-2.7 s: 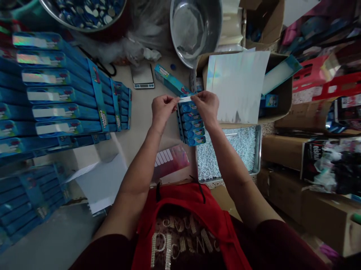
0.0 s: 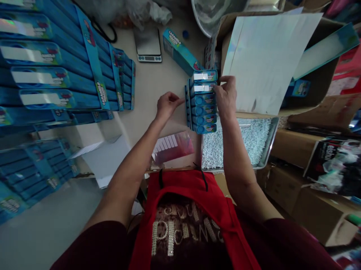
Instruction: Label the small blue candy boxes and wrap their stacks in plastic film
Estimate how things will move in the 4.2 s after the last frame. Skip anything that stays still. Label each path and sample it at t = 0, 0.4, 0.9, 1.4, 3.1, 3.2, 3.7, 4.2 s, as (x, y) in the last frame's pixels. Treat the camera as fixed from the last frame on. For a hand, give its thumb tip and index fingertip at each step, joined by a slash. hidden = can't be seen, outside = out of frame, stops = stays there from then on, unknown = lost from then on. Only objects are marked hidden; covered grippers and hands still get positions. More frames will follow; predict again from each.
holographic sticker sheet: (173, 147) (171, 152) (168, 159) (166, 156) (156, 150) stops
holographic label strip: hidden hidden hidden (187, 143) hidden (202, 99) stops
holographic label strip: hidden hidden hidden hidden hidden (209, 112) (203, 121) (198, 113)
left hand: (184, 103)/(178, 103) (173, 140)/(173, 141) (172, 143)/(172, 143) (169, 129)/(175, 131) (189, 103)/(185, 106) (200, 113)/(196, 112) (204, 121)/(196, 124) (194, 112)/(189, 118)

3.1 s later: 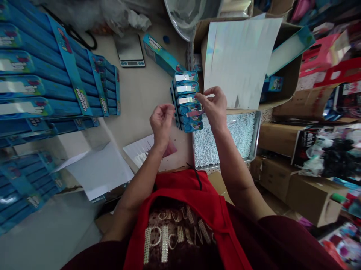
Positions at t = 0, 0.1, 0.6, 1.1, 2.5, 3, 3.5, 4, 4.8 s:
holographic sticker sheet: (147, 151) (147, 151) (147, 151) (147, 151) (158, 149) (156, 159) (155, 162) (153, 155) (145, 153)
holographic label strip: hidden (194, 110) (189, 119) (184, 113) (188, 109) stops
holographic label strip: hidden hidden hidden hidden hidden hidden hidden (167, 151) (186, 160)
left hand: (174, 103)/(171, 107) (183, 112)/(181, 111) (188, 119)/(182, 123) (179, 112)/(176, 118) (160, 136)/(159, 137) (159, 138)/(160, 139) (156, 143)/(157, 145) (152, 137)/(154, 139) (171, 139)/(169, 140)

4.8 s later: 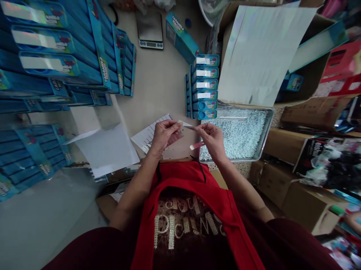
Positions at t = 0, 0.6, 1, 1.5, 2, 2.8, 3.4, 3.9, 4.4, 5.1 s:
six-pack of blue candy boxes: (205, 86) (205, 86) (205, 86) (205, 86) (205, 86) (205, 86) (205, 86) (207, 87) (192, 93) outside
holographic label strip: (189, 126) (200, 106) (199, 106) (200, 106) (204, 105) stops
holographic label strip: (197, 146) (210, 119) (209, 119) (210, 119) (207, 118) (201, 118) (201, 115) (204, 114) stops
left hand: (183, 123)/(180, 125) (192, 105)/(192, 109) (193, 105)/(191, 109) (194, 98)/(191, 109) (195, 115)/(197, 119) (198, 115)/(192, 119) (199, 114)/(191, 117) (195, 91)/(189, 87) (176, 85)/(176, 79) unknown
right hand: (192, 126)/(197, 132) (208, 103)/(210, 106) (207, 103)/(210, 106) (202, 102)/(214, 100) unknown

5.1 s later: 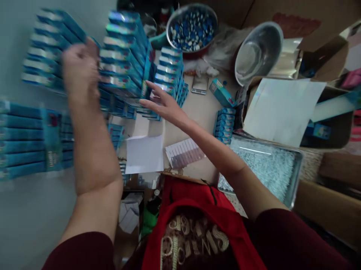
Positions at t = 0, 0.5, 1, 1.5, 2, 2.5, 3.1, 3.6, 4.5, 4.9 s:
holographic sticker sheet: (185, 153) (188, 152) (184, 153) (189, 155) (190, 164) (190, 167) (203, 171) (204, 170) (198, 160) (197, 159)
left hand: (96, 52)/(103, 62) (176, 149)/(170, 145) (172, 159)/(163, 156) (177, 162)/(174, 154) (175, 153)/(173, 155) (183, 155)/(183, 157) (191, 161)/(191, 158) (189, 151)/(185, 154) (182, 149)/(181, 150) (182, 145)/(182, 148)
right hand: (141, 102)/(146, 84) (205, 154)/(206, 152) (202, 153)/(203, 148) (206, 155)/(204, 150) (202, 157)/(203, 155) (189, 154)/(188, 153) (209, 161)/(207, 160) (219, 160)/(218, 161) (184, 150)/(181, 144) (185, 156)/(180, 150)

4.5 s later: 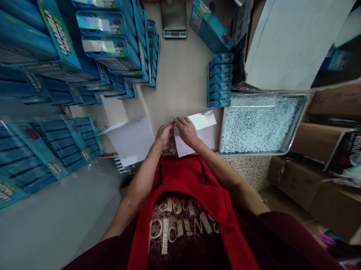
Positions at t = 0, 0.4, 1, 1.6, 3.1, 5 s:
holographic sticker sheet: (196, 133) (195, 132) (197, 131) (191, 133) (185, 143) (185, 143)
holographic label strip: hidden hidden hidden hidden (211, 105) (210, 92)
holographic label strip: hidden hidden hidden (181, 133) (226, 114) (219, 101)
left hand: (175, 126)/(174, 127) (174, 121)/(175, 124) (178, 124)/(177, 118) (171, 120)/(170, 114) (208, 103)/(202, 105) (201, 88)/(193, 92)
right hand: (178, 126)/(172, 119) (180, 132)/(174, 127) (180, 126)/(175, 122) (187, 132)/(186, 133) (219, 102)/(219, 106) (217, 88)/(221, 92)

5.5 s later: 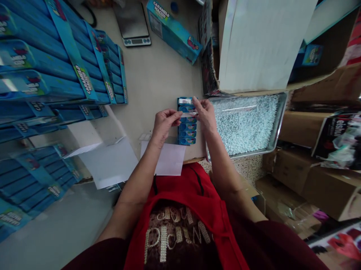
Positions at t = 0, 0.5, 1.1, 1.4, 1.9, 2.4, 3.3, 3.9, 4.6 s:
holographic sticker sheet: (168, 157) (168, 157) (168, 157) (168, 157) (160, 158) (156, 164) (155, 158) (149, 159) (149, 159)
holographic label strip: (188, 115) (183, 111) stops
holographic label strip: hidden hidden hidden hidden hidden hidden hidden (173, 145) (181, 120)
holographic label strip: hidden hidden hidden hidden hidden hidden (145, 156) (175, 160) (184, 131)
left hand: (184, 110)/(179, 114) (177, 109)/(174, 111) (177, 107)/(174, 110) (180, 106)/(175, 109) (158, 142)/(159, 131) (150, 145)/(147, 144) unknown
right hand: (191, 97)/(196, 103) (189, 107)/(199, 103) (190, 108)/(199, 103) (191, 106)/(200, 103) (191, 123)/(194, 118) (156, 144)/(152, 141) (149, 160)/(146, 157) (175, 147)/(178, 147) (187, 116)/(189, 120)

